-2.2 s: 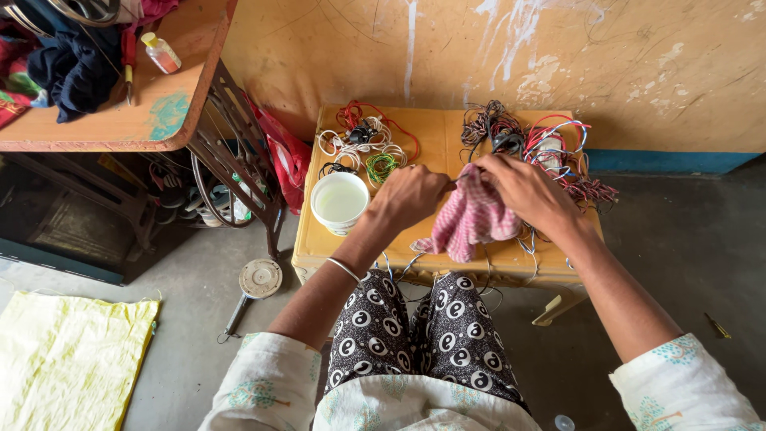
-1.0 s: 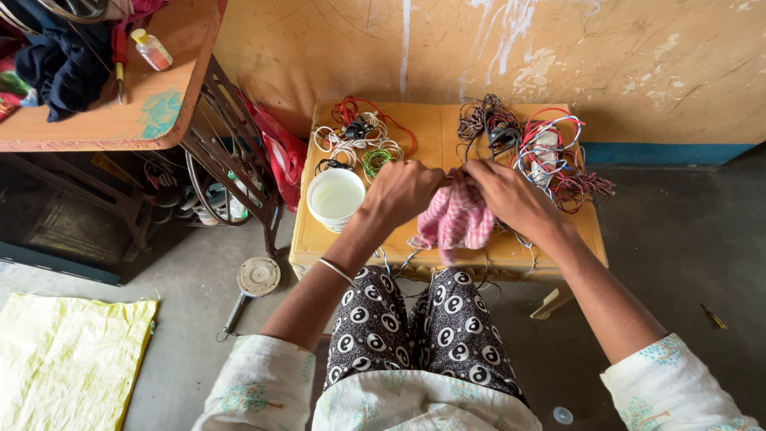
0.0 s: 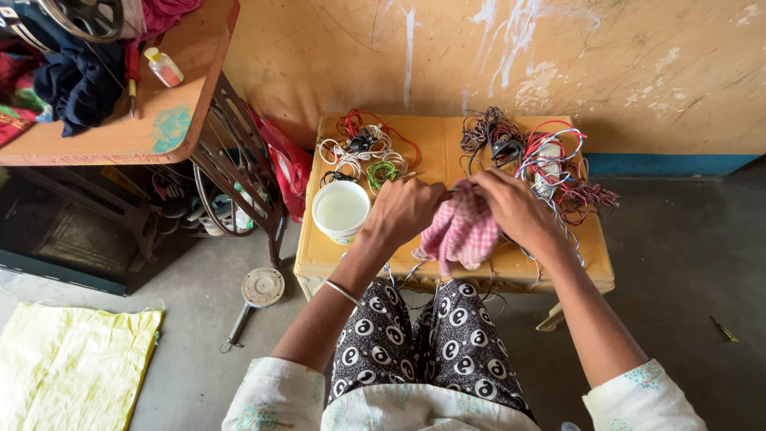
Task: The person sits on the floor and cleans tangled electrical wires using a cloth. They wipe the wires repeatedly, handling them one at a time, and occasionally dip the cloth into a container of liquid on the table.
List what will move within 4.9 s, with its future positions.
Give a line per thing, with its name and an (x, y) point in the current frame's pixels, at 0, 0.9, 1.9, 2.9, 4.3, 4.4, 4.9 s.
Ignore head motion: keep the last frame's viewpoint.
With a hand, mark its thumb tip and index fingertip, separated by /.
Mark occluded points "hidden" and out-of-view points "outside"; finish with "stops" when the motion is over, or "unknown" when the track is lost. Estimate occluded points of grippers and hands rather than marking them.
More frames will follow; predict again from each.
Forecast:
pink checkered cloth: (462, 227) (445, 225) (451, 234) (455, 221) (454, 220) (451, 227) (447, 217)
blue and white twisted wire: (451, 192) (438, 194) (438, 191) (447, 172) (443, 182) (447, 185) (445, 176)
left hand: (441, 194)/(431, 199) (427, 203)/(421, 208) (428, 197)/(418, 203) (439, 175)/(431, 179) (441, 187)/(431, 191) (443, 186)/(435, 194) (441, 182)/(437, 186)
right hand: (486, 192)/(473, 179) (469, 193)/(463, 181) (473, 199)/(473, 187) (483, 175)/(476, 161) (475, 184)/(464, 172) (479, 190)/(461, 175) (478, 183)/(462, 171)

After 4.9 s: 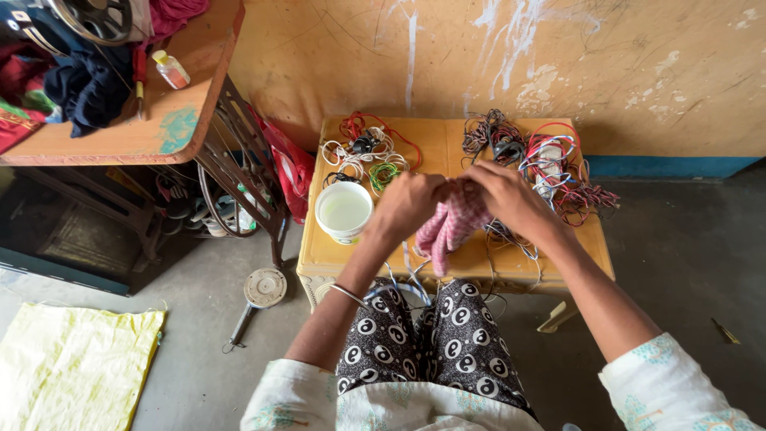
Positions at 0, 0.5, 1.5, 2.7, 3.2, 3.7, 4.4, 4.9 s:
pink checkered cloth: (451, 223) (457, 221) (465, 223) (484, 229) (479, 231) (480, 230) (479, 232) (463, 234)
blue and white twisted wire: (450, 182) (450, 180) (447, 186) (456, 182) (464, 202) (459, 198) (467, 190) (453, 190)
left hand: (446, 187)/(441, 192) (437, 183)/(434, 188) (435, 188)/(431, 194) (436, 195)/(431, 197) (458, 210)/(451, 211) (445, 211)/(441, 216) (461, 193)/(452, 197) (451, 198)/(446, 195)
right hand: (482, 189)/(466, 177) (486, 184)/(474, 173) (490, 184)/(475, 175) (514, 190)/(498, 180) (506, 191)/(488, 186) (508, 188)/(487, 180) (506, 189)/(484, 177) (475, 193)/(460, 183)

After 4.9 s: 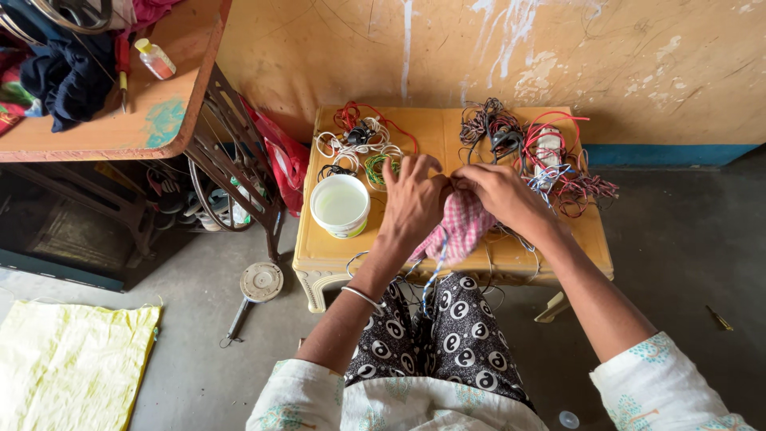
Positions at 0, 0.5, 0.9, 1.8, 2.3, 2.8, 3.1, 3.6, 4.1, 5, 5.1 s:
pink checkered cloth: (461, 225) (460, 224) (466, 225) (452, 229) (447, 231) (445, 228) (455, 232) (452, 232) (452, 231) (467, 231) (469, 231)
blue and white twisted wire: (450, 181) (458, 185) (465, 175) (449, 185) (442, 188) (445, 185) (439, 184) (449, 187) (448, 186) (453, 185) (462, 182)
left hand: (448, 188)/(443, 186) (449, 190)/(442, 192) (456, 189)/(444, 191) (436, 193)/(429, 193) (439, 193)/(432, 193) (435, 190)/(427, 193) (415, 186)/(413, 190) (432, 187)/(430, 193) (433, 187)/(432, 194) (432, 192)/(429, 199) (445, 193)/(438, 188)
right hand: (473, 184)/(458, 174) (471, 186)/(467, 177) (484, 186)/(482, 176) (467, 191)/(464, 182) (464, 199)/(450, 182) (472, 193)/(457, 177) (476, 191)/(470, 180) (473, 193)/(466, 183) (476, 194)/(467, 183) (494, 189)/(486, 180) (492, 187)/(484, 180)

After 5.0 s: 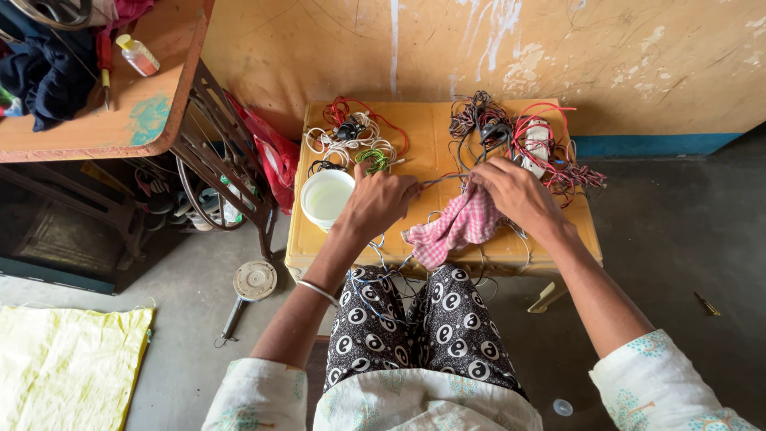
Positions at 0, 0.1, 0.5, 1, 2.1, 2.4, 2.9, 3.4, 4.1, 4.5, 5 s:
pink checkered cloth: (457, 224) (460, 223) (464, 228) (467, 228) (474, 225) (470, 213) (477, 196) (500, 168) (488, 173) (558, 149) (489, 202)
blue and white twisted wire: (443, 178) (451, 175) (464, 192) (466, 189) (467, 190) (452, 175) (474, 179) (459, 157) (460, 240) (407, 205) (427, 194)
left hand: (421, 185)/(419, 192) (434, 186)/(428, 181) (443, 198)/(444, 207) (450, 203)/(451, 204) (472, 209)/(451, 218) (476, 188)/(457, 199) (468, 186)/(457, 195) (429, 159)/(425, 169) (460, 179)/(476, 180) (392, 157)/(395, 163) (421, 120)/(428, 128)
right hand: (483, 181)/(476, 172) (482, 179)/(473, 172) (481, 193)/(478, 184) (495, 198)/(480, 184) (490, 191)/(484, 183) (490, 176)/(481, 166) (496, 164)/(490, 157) (569, 131)/(563, 126) (500, 106)/(503, 97) (620, 72)/(617, 74) (512, 135)/(509, 127)

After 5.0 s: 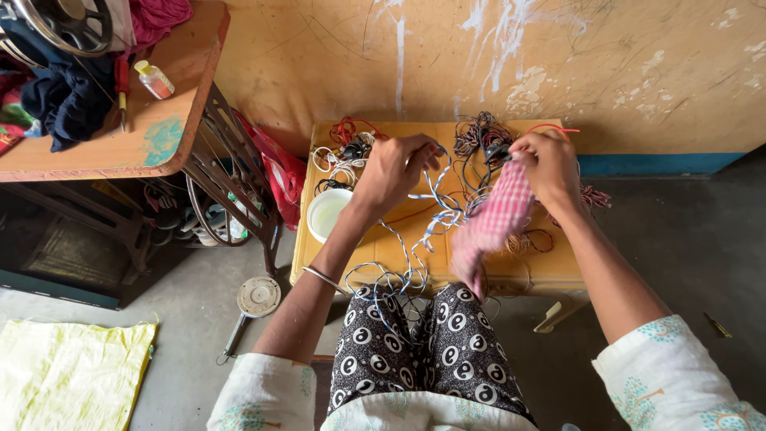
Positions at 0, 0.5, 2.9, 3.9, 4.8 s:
pink checkered cloth: (494, 221) (472, 240) (471, 212) (473, 171) (460, 203)
blue and white twisted wire: (433, 215) (424, 219) (415, 156) (407, 224) (431, 178)
left hand: (428, 144)/(434, 151) (433, 142)/(444, 147) (367, 182)/(381, 185) (432, 158)/(434, 164) (420, 142)/(420, 142)
right hand: (516, 155)/(513, 148) (446, 206)/(446, 190) (560, 65)/(556, 54) (516, 145)/(505, 135) (474, 182)/(478, 174)

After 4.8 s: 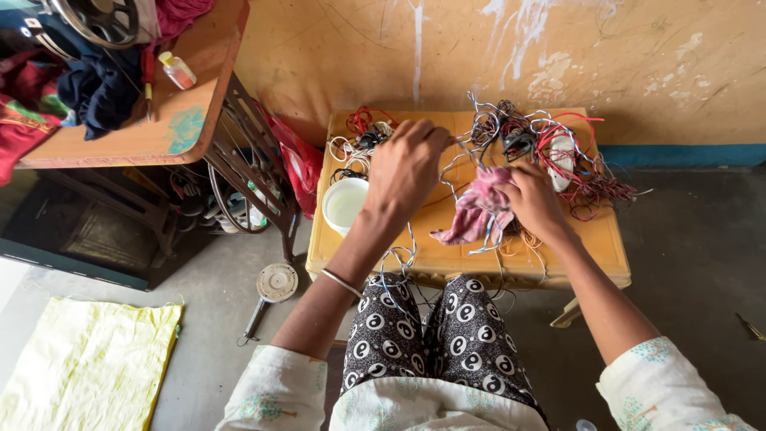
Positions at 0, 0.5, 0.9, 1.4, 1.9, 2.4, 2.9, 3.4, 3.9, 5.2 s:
pink checkered cloth: (481, 206) (491, 220) (498, 226) (525, 212) (505, 227) (500, 228) (514, 217) (537, 219) (497, 236) (551, 205)
blue and white twisted wire: (452, 180) (462, 193) (406, 231) (480, 236) (501, 206) (500, 217) (516, 198) (435, 205) (483, 191) (444, 218)
left hand: (444, 144)/(444, 144) (452, 186)/(439, 126) (475, 212)/(479, 221) (472, 242)/(468, 255) (479, 204)/(478, 208) (479, 199)/(484, 199) (505, 208)/(506, 208) (430, 161)/(431, 164) (491, 152)/(484, 154) (455, 159)/(458, 163)
right hand: (498, 183)/(503, 175) (513, 203)/(495, 184) (517, 190)/(510, 182) (566, 185)/(560, 171) (524, 196)/(516, 178) (507, 191)/(505, 181) (524, 194)/(522, 177) (583, 191)/(576, 186) (496, 217)/(489, 186) (613, 167)/(599, 165)

